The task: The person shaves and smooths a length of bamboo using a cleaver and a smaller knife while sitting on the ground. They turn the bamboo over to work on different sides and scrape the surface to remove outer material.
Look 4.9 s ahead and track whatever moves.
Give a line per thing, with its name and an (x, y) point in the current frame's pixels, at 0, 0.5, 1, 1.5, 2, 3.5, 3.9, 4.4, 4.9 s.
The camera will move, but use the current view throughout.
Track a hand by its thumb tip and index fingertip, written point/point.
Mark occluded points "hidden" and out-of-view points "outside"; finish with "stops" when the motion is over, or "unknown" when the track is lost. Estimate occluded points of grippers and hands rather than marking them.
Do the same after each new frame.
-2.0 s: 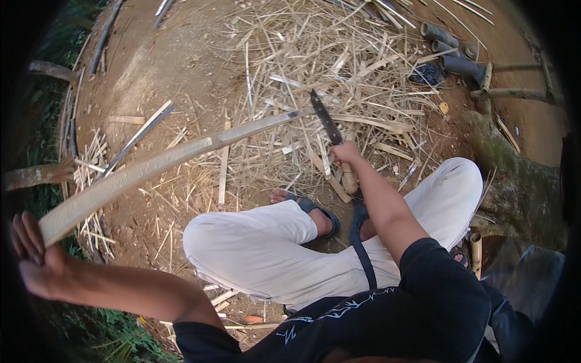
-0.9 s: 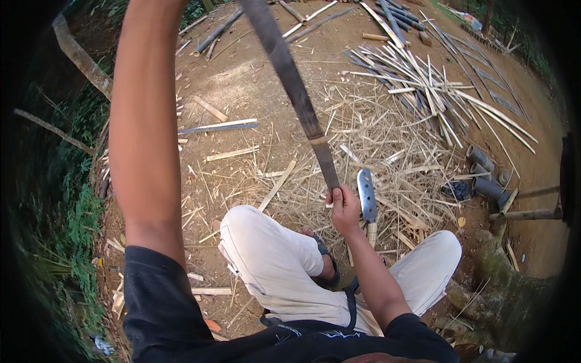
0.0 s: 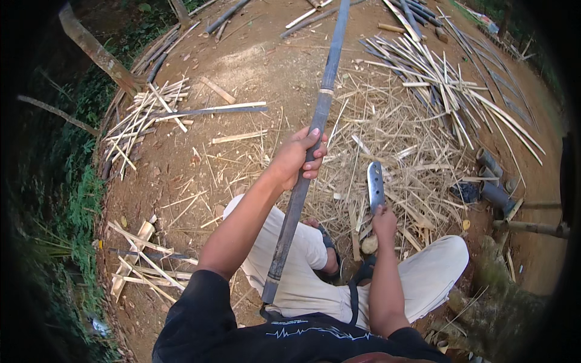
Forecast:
cleaver with holes and wooden handle: (377, 197) (377, 203) (378, 200) (410, 177) (310, 286) (367, 219) (378, 198) (392, 194) (354, 223)
dark-skinned bamboo strip: (313, 141) (334, 215) (337, 220) (334, 219) (350, 200) (342, 218) (338, 225) (331, 234) (327, 237)
left hand: (317, 130)/(324, 139) (343, 198)/(347, 204) (322, 248)/(306, 238) (293, 295)/(287, 300) (321, 262)/(323, 272) (309, 272)/(313, 286) (294, 286)/(300, 298) (281, 300)/(286, 312) (271, 315)/(257, 309)
right hand: (379, 205)/(381, 210) (372, 229)/(384, 228) (370, 220)/(371, 218) (384, 215)/(390, 208) (345, 295)/(349, 276) (384, 244)/(388, 236) (388, 221)/(395, 215) (394, 209)/(400, 205) (369, 239)/(376, 230)

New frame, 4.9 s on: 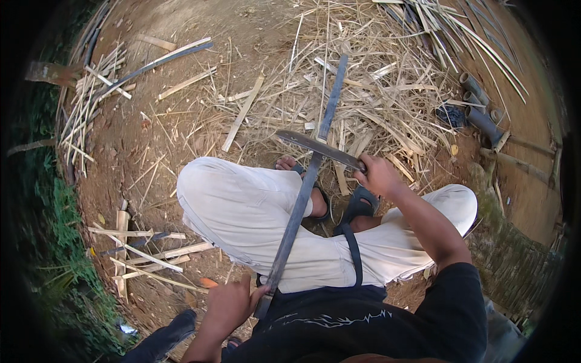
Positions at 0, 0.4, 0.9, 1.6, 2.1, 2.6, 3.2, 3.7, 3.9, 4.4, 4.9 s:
cleaver with holes and wooden handle: (336, 155) (334, 154) (352, 129) (393, 101) (381, 110) (405, 100) (314, 193) (338, 166) (361, 130) (362, 105) (359, 94)
dark-skinned bamboo strip: (309, 181) (306, 169) (304, 190) (314, 210) (307, 205) (309, 211) (314, 178) (317, 191) (315, 196) (314, 193) (298, 188)
left hand: (266, 289)/(249, 284) (312, 165)/(310, 178) (291, 205)/(296, 226) (271, 271)/(276, 291) (269, 272)/(273, 290) (293, 256)/(302, 265) (312, 199)/(317, 200) (315, 214)/(316, 224) (310, 223)/(309, 232) (303, 234)/(303, 243) (287, 246)/(288, 257)
right hand: (357, 174)/(364, 163) (353, 173)/(360, 166) (370, 155)/(376, 147) (395, 125)/(404, 122) (395, 131)/(404, 126) (404, 124)/(407, 129) (346, 212)/(352, 196) (364, 175)/(372, 166) (378, 151)/(385, 145) (375, 119)/(382, 117) (368, 112)/(375, 114)

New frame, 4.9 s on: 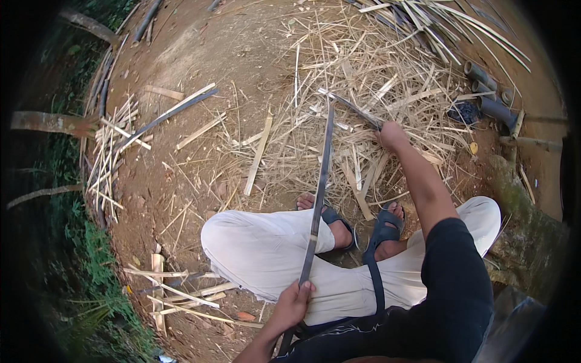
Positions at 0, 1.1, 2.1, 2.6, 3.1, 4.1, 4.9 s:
cleaver with holes and wooden handle: (365, 116) (341, 176) (364, 161) (365, 164) (392, 150) (381, 133) (406, 112)
dark-skinned bamboo strip: (315, 227) (172, 147) (307, 221) (316, 215) (316, 211) (339, 225) (336, 218)
left hand: (309, 283)/(312, 292) (164, 196)/(162, 174) (296, 248)/(304, 268) (311, 234)/(320, 249) (311, 225)/(320, 239) (314, 282)/(317, 300) (306, 294)/(310, 307)
right hand: (378, 133)/(384, 133) (342, 197)/(349, 203) (374, 198)/(379, 182) (376, 187)/(386, 171) (402, 189)/(412, 174) (407, 157)/(415, 152) (411, 132)/(416, 136)

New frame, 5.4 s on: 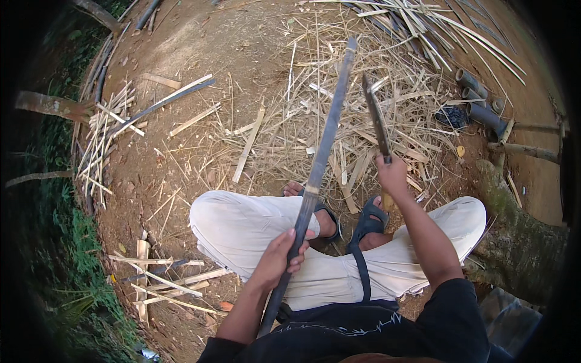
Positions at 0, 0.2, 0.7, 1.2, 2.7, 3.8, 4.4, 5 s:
cleaver with holes and wooden handle: (380, 134) (348, 161) (324, 167) stops
dark-skinned bamboo strip: (311, 191) (292, 176) (277, 136) (294, 88) hidden hidden hidden hidden
dark-skinned bamboo strip with pale inside: (159, 104) (159, 104) (159, 104) (159, 104) (159, 104) (175, 92) (198, 132) (203, 139)
pale narrow bamboo strip: (165, 97) (165, 97) (165, 97) (165, 97) (165, 97) (173, 88) (174, 112) (135, 191)
left hand: (294, 230)/(312, 232) (282, 192)/(301, 194) (270, 104)/(260, 107) (232, 137)/(213, 119) (213, 160)/(213, 169) (206, 92)/(201, 82) (277, 170)/(282, 153) (297, 183)/(296, 182)
right hand: (378, 156)/(382, 165) (353, 178)/(361, 181) (326, 207)/(305, 222) (353, 209)/(347, 215) (353, 156)/(360, 151) (388, 181)/(396, 182) (386, 180)/(396, 176) (376, 156)/(378, 157)

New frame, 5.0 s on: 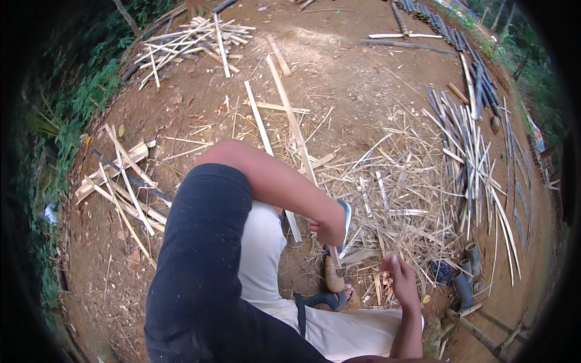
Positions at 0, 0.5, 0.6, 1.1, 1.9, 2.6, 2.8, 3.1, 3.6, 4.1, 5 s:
cleaver with holes and wooden handle: (340, 240) (340, 240) (340, 240) (340, 240) (340, 240) (337, 253) (359, 278) (394, 255) (410, 213) (371, 204) (353, 226)
dark-skinned bamboo strip with pale inside: (302, 150) (445, 191) (432, 188) (390, 140) (306, 116) (332, 107) (354, 120) (374, 150) (375, 175) (367, 184) (337, 140)
left hand: (316, 232)/(314, 231) (320, 267)/(323, 263) (325, 265)/(329, 261) (344, 265)/(353, 261) outside/(285, 7) outside outside/(373, 30) (440, 9)/(428, 75) (451, 27)/(435, 89) (443, 41)/(430, 89) (377, 39)/(368, 95)
right hand: (388, 259)/(386, 261) (228, 286)/(239, 227) (232, 298)/(238, 236) (360, 201)/(354, 203) (335, 224)/(350, 211) (324, 269)/(331, 269) (342, 282)/(340, 286) (362, 282)/(368, 278) (365, 247)/(376, 241) (358, 228)/(362, 231) (334, 240)/(343, 241)

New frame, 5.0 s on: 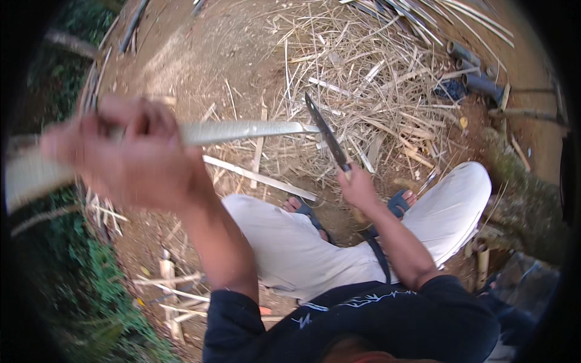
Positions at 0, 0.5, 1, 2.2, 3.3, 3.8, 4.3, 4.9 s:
cleaver with holes and wooden handle: (333, 145) (315, 158) (321, 167) (332, 155) (358, 156) (369, 208) stops
dark-skinned bamboo strip with pale inside: (209, 132) (223, 163) (233, 175) (218, 163) (144, 161) (221, 66) (332, 72) (284, 23)
left hand: (44, 156)/(113, 143) (56, 226)/(109, 211) (62, 235)/(124, 216) (66, 199)/(113, 203) unknown
right hand: (331, 174)/(339, 166) (314, 196)/(321, 184) (330, 193)/(336, 184) (332, 179)/(339, 174) (366, 167)/(373, 166) (342, 188)/(341, 200) (359, 152)/(341, 151) (358, 142)/(372, 116)

